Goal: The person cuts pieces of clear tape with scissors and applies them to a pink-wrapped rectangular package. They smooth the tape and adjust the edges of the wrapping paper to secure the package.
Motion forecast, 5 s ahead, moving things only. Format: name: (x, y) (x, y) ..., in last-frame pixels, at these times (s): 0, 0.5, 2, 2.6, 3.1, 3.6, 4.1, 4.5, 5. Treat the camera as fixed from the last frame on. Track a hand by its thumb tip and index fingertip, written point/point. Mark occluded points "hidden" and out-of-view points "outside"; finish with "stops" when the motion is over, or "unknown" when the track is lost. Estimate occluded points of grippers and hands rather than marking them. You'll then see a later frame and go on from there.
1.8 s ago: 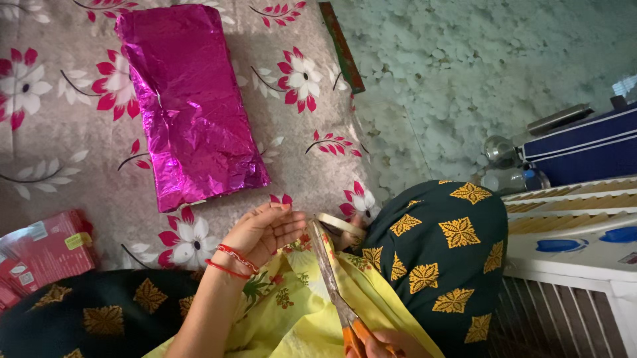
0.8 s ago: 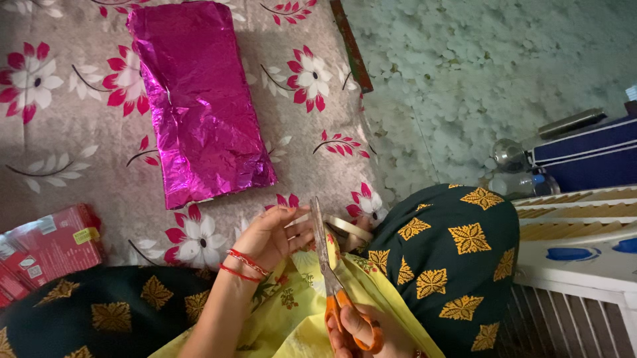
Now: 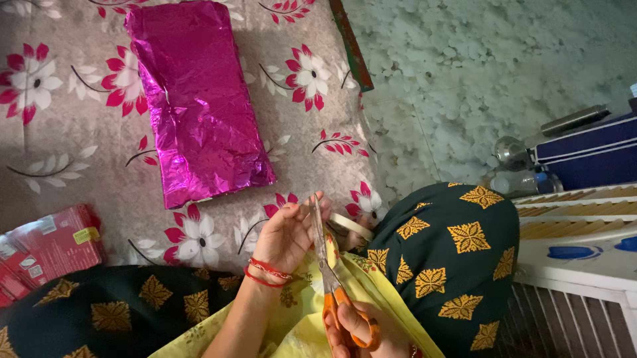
orange-handled scissors: (329, 276) (330, 275) (330, 278) (364, 182) (311, 141) (322, 144) stops
piece of clear tape: hidden hidden (306, 211) (303, 209) (298, 206) (305, 206) (307, 207) (326, 193) outside
left hand: (294, 204)/(307, 202) (294, 205)/(300, 212) (296, 203)/(300, 213) (292, 207)/(295, 210) (292, 204)/(293, 207) (297, 207)/(298, 209) (297, 208)/(299, 211) (285, 197)/(299, 215) (268, 190)/(290, 207)
right hand: (344, 304)/(329, 321) (344, 304)/(330, 320) (346, 312)/(334, 320) (370, 222)/(371, 215) (324, 169)/(326, 156) (318, 216)/(309, 201) (321, 217)/(314, 204) (339, 212)/(338, 202) outside

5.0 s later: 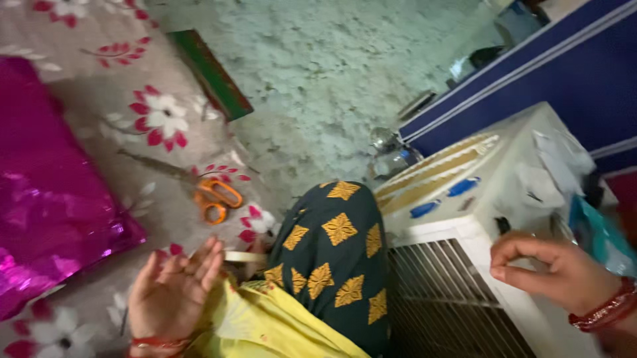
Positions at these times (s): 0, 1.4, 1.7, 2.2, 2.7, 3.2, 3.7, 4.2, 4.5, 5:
left hand: (152, 254)/(181, 264) (175, 252)/(200, 262) (176, 254)/(203, 259) (181, 254)/(211, 237) (187, 252)/(213, 235) (172, 250)/(202, 236) (208, 263)/(220, 253) (235, 260)/(235, 258) (235, 257)/(234, 256) (238, 254)/(221, 228)
right hand: (491, 274)/(493, 265) (489, 269)/(500, 267) (471, 259)/(482, 255) (238, 255)/(232, 241) (237, 257)/(238, 247) (232, 259)/(233, 252) (233, 254)/(233, 249) (234, 250)/(233, 246) stops

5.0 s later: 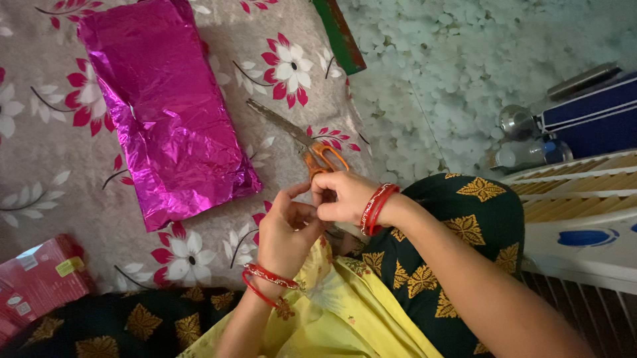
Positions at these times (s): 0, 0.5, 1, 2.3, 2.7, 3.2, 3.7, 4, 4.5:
orange-handled scissors: (309, 143) (309, 143) (309, 143) (309, 143) (309, 143) (305, 144) (307, 138) (341, 255) (346, 310)
roll of clear tape: (348, 230) (336, 227) stops
left hand: (322, 219)/(309, 189) (316, 223)/(315, 217) (309, 220)/(308, 223) (283, 212)/(280, 215) (284, 209)/(284, 212) (285, 211)/(285, 212) (282, 210)/(282, 213) stops
right hand: (320, 214)/(320, 206) (333, 231)/(344, 213) (342, 244)/(355, 233) (493, 195)/(537, 156) (477, 185)/(504, 152) (316, 180)/(329, 165) (327, 178)/(321, 171) (392, 290)/(354, 299) (378, 341)/(361, 348)

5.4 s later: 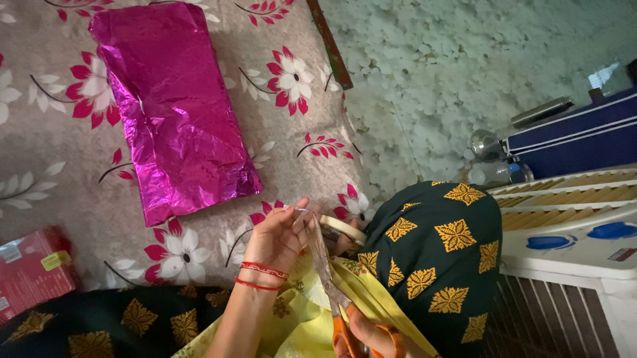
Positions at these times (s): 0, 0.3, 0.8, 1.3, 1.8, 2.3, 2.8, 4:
orange-handled scissors: (335, 295) (330, 284) (325, 279) (322, 273) (323, 263) (360, 170) (299, 140) (308, 134)
right hand: (359, 309)/(344, 317) (346, 307)/(336, 332) (331, 301)/(326, 325) (328, 300)/(326, 320) (329, 303)/(334, 322) (357, 204)/(359, 200) (315, 174)/(314, 159) (312, 213)/(300, 198)

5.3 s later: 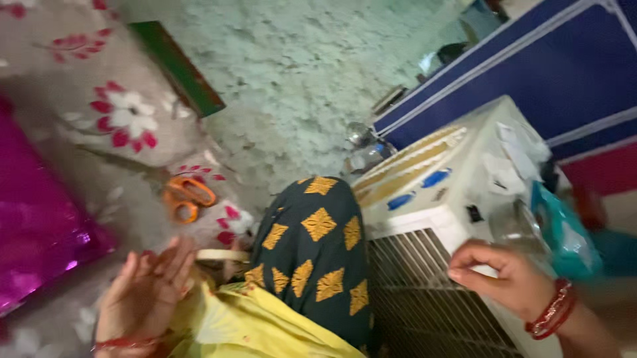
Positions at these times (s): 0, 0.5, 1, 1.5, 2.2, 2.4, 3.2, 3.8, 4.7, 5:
piece of clear tape: (450, 271) (478, 268) (474, 250) (473, 249) hidden hidden hidden hidden hidden hidden
left hand: (130, 255)/(149, 262) (135, 251)/(157, 259) (133, 250)/(155, 260) (135, 251)/(154, 261) (154, 259)/(176, 260) (149, 262)/(173, 261) (142, 262)/(170, 247) (154, 259)/(179, 255) (207, 258)/(195, 238) (204, 266)/(196, 247)
right hand: (452, 276)/(451, 272) (479, 270)/(483, 268) (477, 251)/(483, 252) (474, 251)/(483, 249) (326, 246)/(329, 229) (225, 257)/(228, 243) (208, 268)/(209, 262) (206, 269)/(211, 266) (195, 250)/(200, 246) (208, 246)/(220, 237)

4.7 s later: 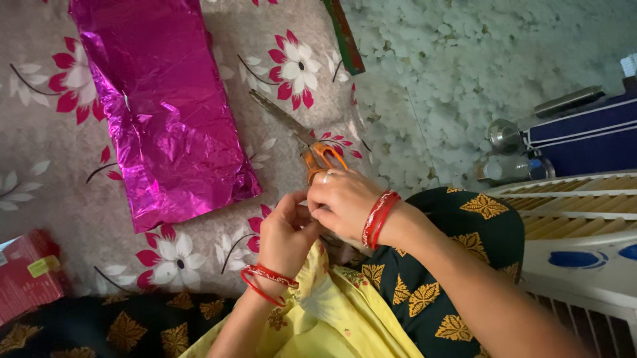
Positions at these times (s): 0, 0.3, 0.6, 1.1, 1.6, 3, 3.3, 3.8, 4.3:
left hand: (319, 220)/(312, 195) (312, 224)/(308, 202) (315, 226)/(315, 224) (308, 227)/(311, 229) (308, 228)/(311, 229) (282, 232)/(286, 231) (278, 228)/(283, 230) (277, 225)/(282, 226) (274, 223)/(279, 224)
right hand: (316, 210)/(320, 208) (330, 212)/(341, 206) (340, 251)/(355, 240) (347, 252)/(359, 244) (361, 264)/(366, 251) (472, 272)/(521, 221) (458, 200)/(474, 182) (314, 177)/(327, 162) (331, 182)/(324, 178)

